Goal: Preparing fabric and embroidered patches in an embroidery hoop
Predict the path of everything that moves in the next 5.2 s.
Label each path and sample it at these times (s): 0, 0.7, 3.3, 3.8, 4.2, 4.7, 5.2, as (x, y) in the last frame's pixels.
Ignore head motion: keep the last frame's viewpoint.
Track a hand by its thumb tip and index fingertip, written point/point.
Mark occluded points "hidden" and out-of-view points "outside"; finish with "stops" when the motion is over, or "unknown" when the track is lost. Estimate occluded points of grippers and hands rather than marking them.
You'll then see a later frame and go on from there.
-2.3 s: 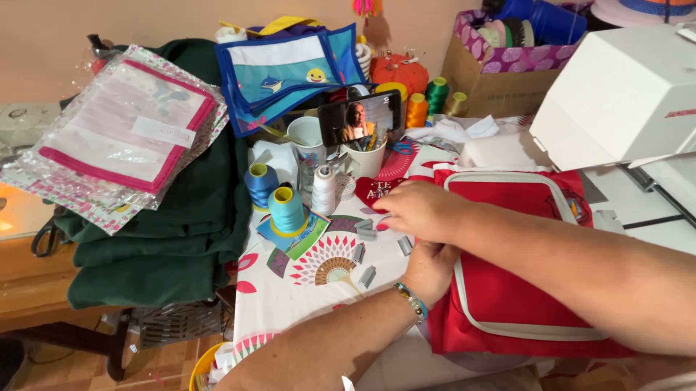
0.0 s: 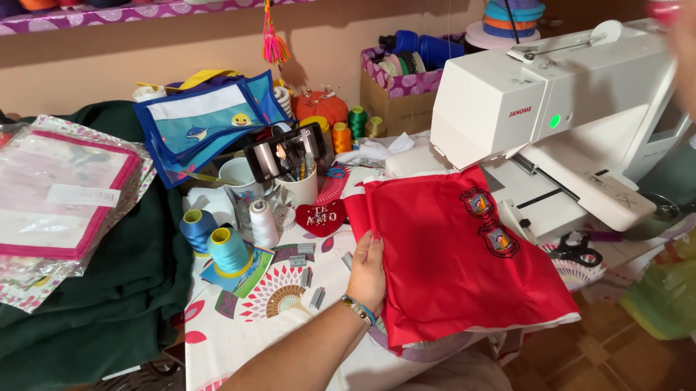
red fabric with embroidered patches: (457, 255) (456, 256) (455, 267) (455, 269) (457, 272) (459, 274) (459, 278)
white inner hoop frame: hidden (552, 39) (615, 50) stops
outer embroidery hoop with bracket: hidden hidden (633, 34) (631, 26) (618, 98) (604, 176) (553, 158)
left hand: (377, 237)/(385, 230) (376, 239)/(388, 232) (389, 243)/(387, 226) (389, 245)/(389, 227) (394, 248)/(393, 229) (390, 246)/(400, 233) (391, 249)/(399, 235)
right hand: (655, 24)/(656, 56) (568, 31)/(576, 44) (683, 114)/(682, 98) (670, 94)/(678, 76) unknown

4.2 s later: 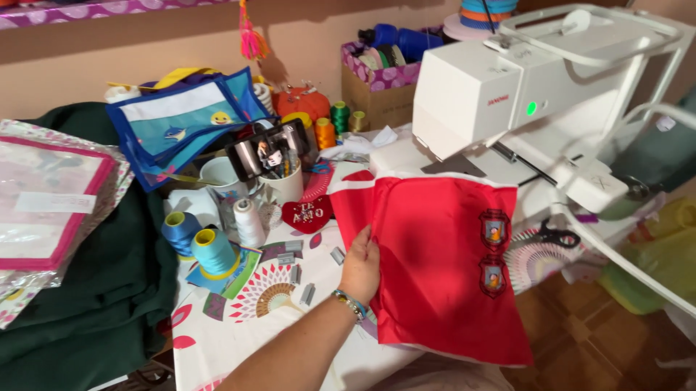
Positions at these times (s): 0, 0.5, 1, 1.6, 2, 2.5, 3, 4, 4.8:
red fabric with embroidered patches: (440, 261) (443, 262) (443, 266) (439, 263) (439, 242) (417, 261) (429, 240) (407, 257) (408, 257)
outer embroidery hoop with bracket: (581, 82) (573, 159) (524, 143) (490, 164) stops
left hand: (379, 241)/(377, 223) (375, 239)/(384, 226) (376, 242)/(383, 228) (374, 244)/(371, 227) (367, 238)/(369, 220) (373, 237)/(350, 208) (370, 229)/(359, 208) (354, 235)/(355, 212) (366, 238)/(360, 214)

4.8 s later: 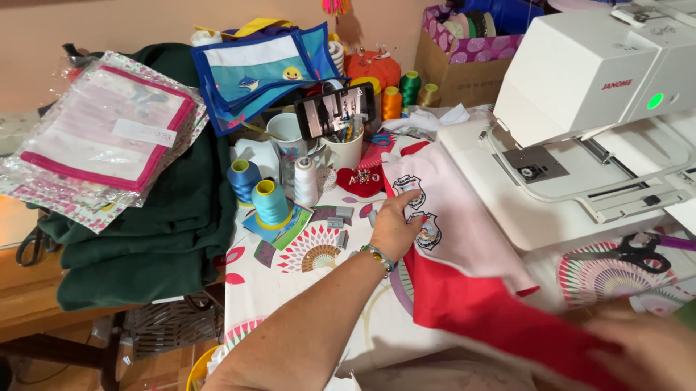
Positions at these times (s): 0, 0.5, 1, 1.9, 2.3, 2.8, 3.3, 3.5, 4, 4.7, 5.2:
red fabric with embroidered patches: (462, 244) (455, 237) (441, 236) (429, 212) (429, 199) (416, 191) (413, 190) (414, 188) (404, 200) (420, 196) (420, 196)
left hand: (421, 217)/(418, 191) (428, 203)/(423, 196) (425, 221)/(417, 212) (408, 207)/(413, 194) (442, 241)/(434, 211) (457, 244)/(434, 209) (451, 235)/(428, 201) (457, 246)/(436, 208) (459, 269)/(462, 244) (487, 266)/(483, 224) (469, 276)/(475, 234)
right hand: (590, 349)/(577, 338) (422, 168)/(429, 169) (404, 163)/(404, 156) (424, 223)/(421, 194) (436, 221)/(431, 194) (401, 191)/(405, 169) (398, 179)/(399, 160) (397, 177)/(397, 157) (389, 162)/(389, 149) (631, 227)/(639, 216) (652, 206)/(659, 217)

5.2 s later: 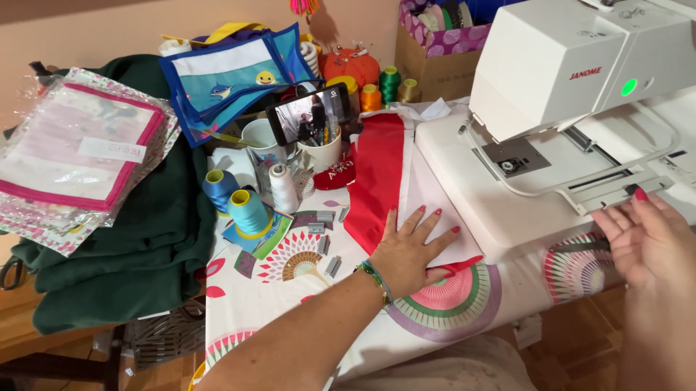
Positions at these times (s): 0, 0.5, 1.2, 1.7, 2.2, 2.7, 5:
outer embroidery hoop with bracket: (565, 150) (565, 161) (525, 202) (474, 257) (413, 321) outside (290, 330)
left hand: (452, 274)/(457, 231) (452, 275)/(456, 231) (454, 277)/(457, 231) (444, 290)/(443, 225) (301, 356)/(312, 327) outside/(241, 361) outside
right hand: (634, 194)/(643, 204) (630, 194)/(616, 195) (619, 243)/(591, 229) unknown

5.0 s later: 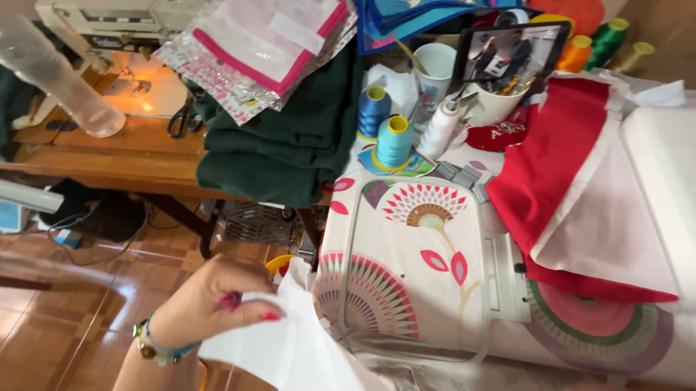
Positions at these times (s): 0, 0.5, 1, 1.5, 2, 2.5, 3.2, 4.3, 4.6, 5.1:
outer embroidery hoop with bracket: (411, 266) (411, 266) (411, 266) (411, 266) (423, 261) (418, 263) (421, 242) stops
white stabilizer strip: (288, 348) (392, 240) (405, 244) (410, 243) (415, 253) (412, 275) (413, 251) (394, 280) (390, 285) (388, 280)
white thread spool: (439, 130) (439, 130) (439, 130) (439, 130) (439, 130) (439, 130) (439, 130) (439, 130) (459, 172) (486, 173)
left hand: (279, 317)/(273, 319) (312, 223)/(289, 222) (386, 270)/(372, 211) (386, 273)/(370, 215) (387, 290)/(370, 225) (374, 376)/(376, 264) (375, 337)/(378, 242) (386, 338)/(389, 275) (389, 337)/(389, 280) (385, 328)/(384, 274)
right hand: (602, 289)/(534, 322) (481, 266)/(483, 248) (481, 269)/(483, 244) (483, 272)/(487, 249) (476, 294)/(486, 260) (469, 367)/(489, 279) (468, 329)/(487, 253) (509, 272)/(510, 237) (483, 183)/(472, 151) (468, 119)/(472, 105)

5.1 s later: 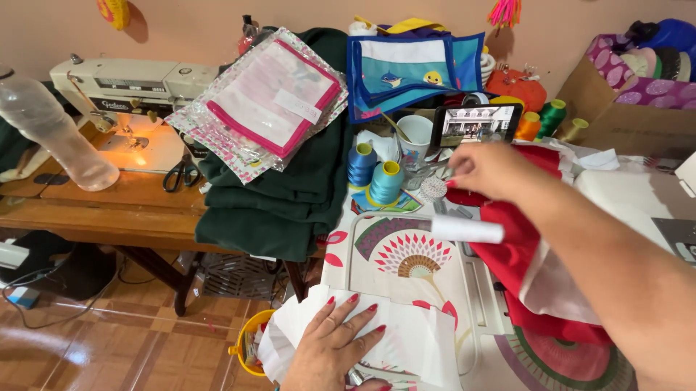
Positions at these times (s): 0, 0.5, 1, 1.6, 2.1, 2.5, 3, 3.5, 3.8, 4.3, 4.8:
white stabilizer strip: (386, 337) (385, 336) (388, 315) stops
white thread spool: (468, 230) (455, 237) (433, 243) (413, 227) (415, 229) (412, 228) (414, 225) (463, 172) (441, 175) (435, 171) (440, 176)
left hand: (387, 387)/(383, 330) (388, 387)/(383, 329) (384, 262)/(374, 249) (377, 256)/(377, 247) (381, 246)/(381, 245) (383, 248)/(384, 251) (383, 246)/(383, 238) (389, 257)/(387, 237) (387, 258)/(386, 238) (385, 258)/(385, 243) (389, 258)/(394, 249)
right hand: (449, 184)/(451, 172) (471, 249)/(461, 233) (445, 255)/(434, 234) (420, 225)/(420, 213) (456, 202)/(427, 196) (451, 204)/(425, 194) (451, 202)/(432, 202) (515, 156)/(502, 155) (459, 146)/(456, 145) (446, 135)/(450, 138) (422, 291)/(416, 272)

